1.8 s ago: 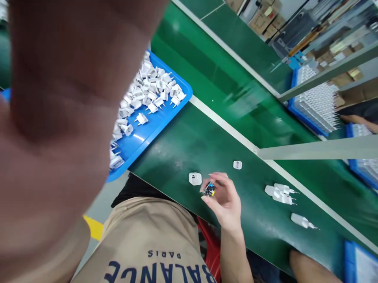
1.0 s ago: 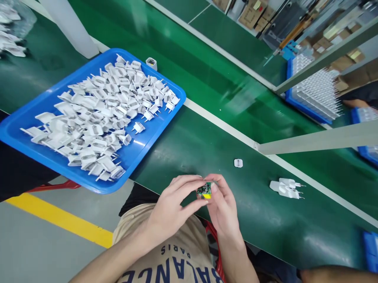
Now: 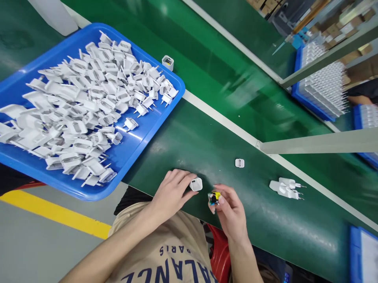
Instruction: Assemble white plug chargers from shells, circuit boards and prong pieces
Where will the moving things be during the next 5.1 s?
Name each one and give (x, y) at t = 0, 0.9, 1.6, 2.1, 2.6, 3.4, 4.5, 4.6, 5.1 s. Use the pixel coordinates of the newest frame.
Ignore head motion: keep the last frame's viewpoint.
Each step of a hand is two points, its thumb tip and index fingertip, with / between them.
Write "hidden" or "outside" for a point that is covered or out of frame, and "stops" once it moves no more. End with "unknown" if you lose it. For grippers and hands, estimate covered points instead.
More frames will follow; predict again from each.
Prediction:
small circuit board with yellow transformer: (214, 198) (224, 195) (203, 185) (206, 186) (203, 185) (206, 186) (215, 193) (218, 196) (221, 206)
white charger shell: (196, 185) (200, 183) (197, 186) (198, 186) (198, 184) (200, 185) (206, 196) (208, 200) (210, 212)
left hand: (194, 189)/(197, 177) (205, 193)/(201, 174) (200, 186)/(200, 180) (203, 187)/(201, 179) (204, 187)/(201, 179) (206, 188)/(202, 179) (217, 207)/(210, 190) (219, 210)/(213, 193) (216, 218)/(215, 198)
right hand: (220, 195)/(215, 188) (232, 191)/(218, 195) (198, 186)/(201, 179) (205, 189)/(208, 184) (202, 188)/(206, 184) (204, 189)/(209, 184) (217, 199)/(208, 188) (221, 202)/(211, 191) (224, 215)/(217, 204)

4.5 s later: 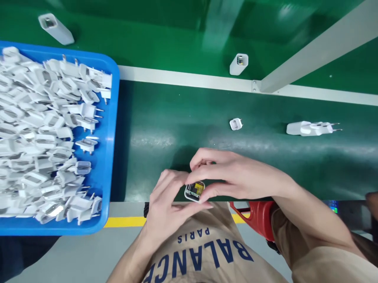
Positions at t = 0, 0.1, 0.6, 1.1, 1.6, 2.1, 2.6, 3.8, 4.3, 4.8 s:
small circuit board with yellow transformer: (196, 189) (197, 195) (199, 211) (200, 218) (198, 218) (193, 217) (190, 184) (175, 174) (180, 170) (180, 170)
white charger shell: (194, 191) (195, 196) (197, 213) (197, 219) (196, 219) (194, 220) (188, 186) (175, 174) (180, 170) (180, 170)
white charger shell: (239, 64) (239, 64) (239, 64) (239, 64) (239, 64) (239, 64) (239, 64) (312, 109) (213, 127) (155, 138)
white charger shell: (56, 29) (56, 29) (56, 29) (56, 29) (56, 29) (56, 29) (56, 29) (56, 29) (159, 72) (151, 122)
white charger shell: hidden hidden hidden outside outside outside outside outside outside (59, 26)
left hand: (210, 199)/(197, 182) (212, 203)/(199, 185) (209, 215)/(198, 195) (208, 212)/(202, 195) (217, 226)/(203, 194) (218, 254)/(205, 194) (191, 186)/(192, 174) (182, 175)/(174, 165) (186, 175)/(175, 167) (191, 177)/(175, 166)
right hand: (199, 197)/(187, 187) (201, 203)/(188, 191) (204, 223)/(193, 210) (208, 218)/(195, 214) (204, 218)/(201, 216) (201, 235)/(195, 228) (189, 192)/(187, 171) (299, 93)/(289, 88) (166, 83)/(168, 74) (66, 36)/(50, 9)

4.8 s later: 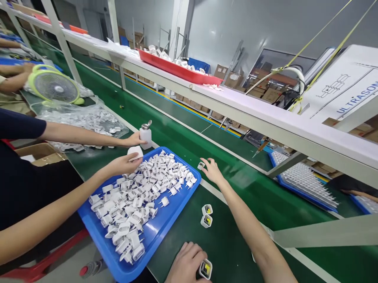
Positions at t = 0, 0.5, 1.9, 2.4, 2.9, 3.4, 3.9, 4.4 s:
white charger shell: (206, 270) (207, 267) (207, 269) (204, 268) (205, 265) (212, 260) outside (278, 282)
white charger shell: (206, 222) (206, 222) (206, 222) (206, 222) (206, 222) (206, 222) (207, 223) (195, 256)
white charger shell: (201, 166) (212, 206) stops
white prong piece: (257, 256) (257, 256) outside (213, 279) (214, 279) (220, 276) outside outside
left hand: outside/(204, 261) (211, 281)/(206, 263) (211, 277)/(208, 268) (211, 276)/(208, 268) (211, 274)/(207, 268) (212, 279)/(212, 256) (206, 236)/(207, 219) (193, 260)/(196, 250)
right hand: (202, 168)/(201, 162) (227, 207)/(223, 197) (218, 279)/(216, 271) (212, 274)/(210, 271) (212, 273)/(208, 270) (220, 266)/(217, 267) (269, 262)/(275, 260) (162, 204)/(160, 200)

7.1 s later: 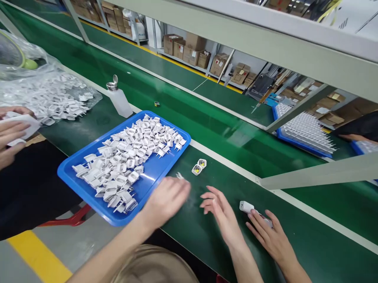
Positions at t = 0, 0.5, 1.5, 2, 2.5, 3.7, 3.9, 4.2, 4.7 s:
white charger shell: (197, 170) (198, 173) (196, 197) (195, 196) (195, 194) (211, 197) (255, 213) (295, 241) (295, 241)
white charger shell: (202, 164) (202, 164) (202, 164) (202, 164) (202, 164) (202, 164) (201, 163) (201, 180) (190, 204)
white prong piece: (180, 178) (225, 186) (194, 195) (193, 193) (196, 192) (217, 199) (265, 214) (276, 220) (301, 234)
small circuit board with yellow transformer: (157, 104) (157, 104) (157, 104) (157, 104) (157, 104) (157, 104) (157, 104) (157, 104) (197, 136)
left hand: (182, 193)/(190, 187) (198, 177)/(201, 169) (202, 198)/(197, 197) (202, 198)/(197, 197) (202, 197)/(197, 195) (200, 200)/(200, 187) (200, 176)/(202, 163) (192, 183)/(199, 177) (184, 205)/(191, 196)
right hand: (259, 226)/(242, 219) (242, 200)/(236, 195) (200, 197)/(198, 198) (200, 197)/(197, 198) (202, 196)/(199, 197) (222, 198)/(220, 204) (262, 206)/(268, 215) (238, 170)/(241, 165) (206, 138)/(208, 136)

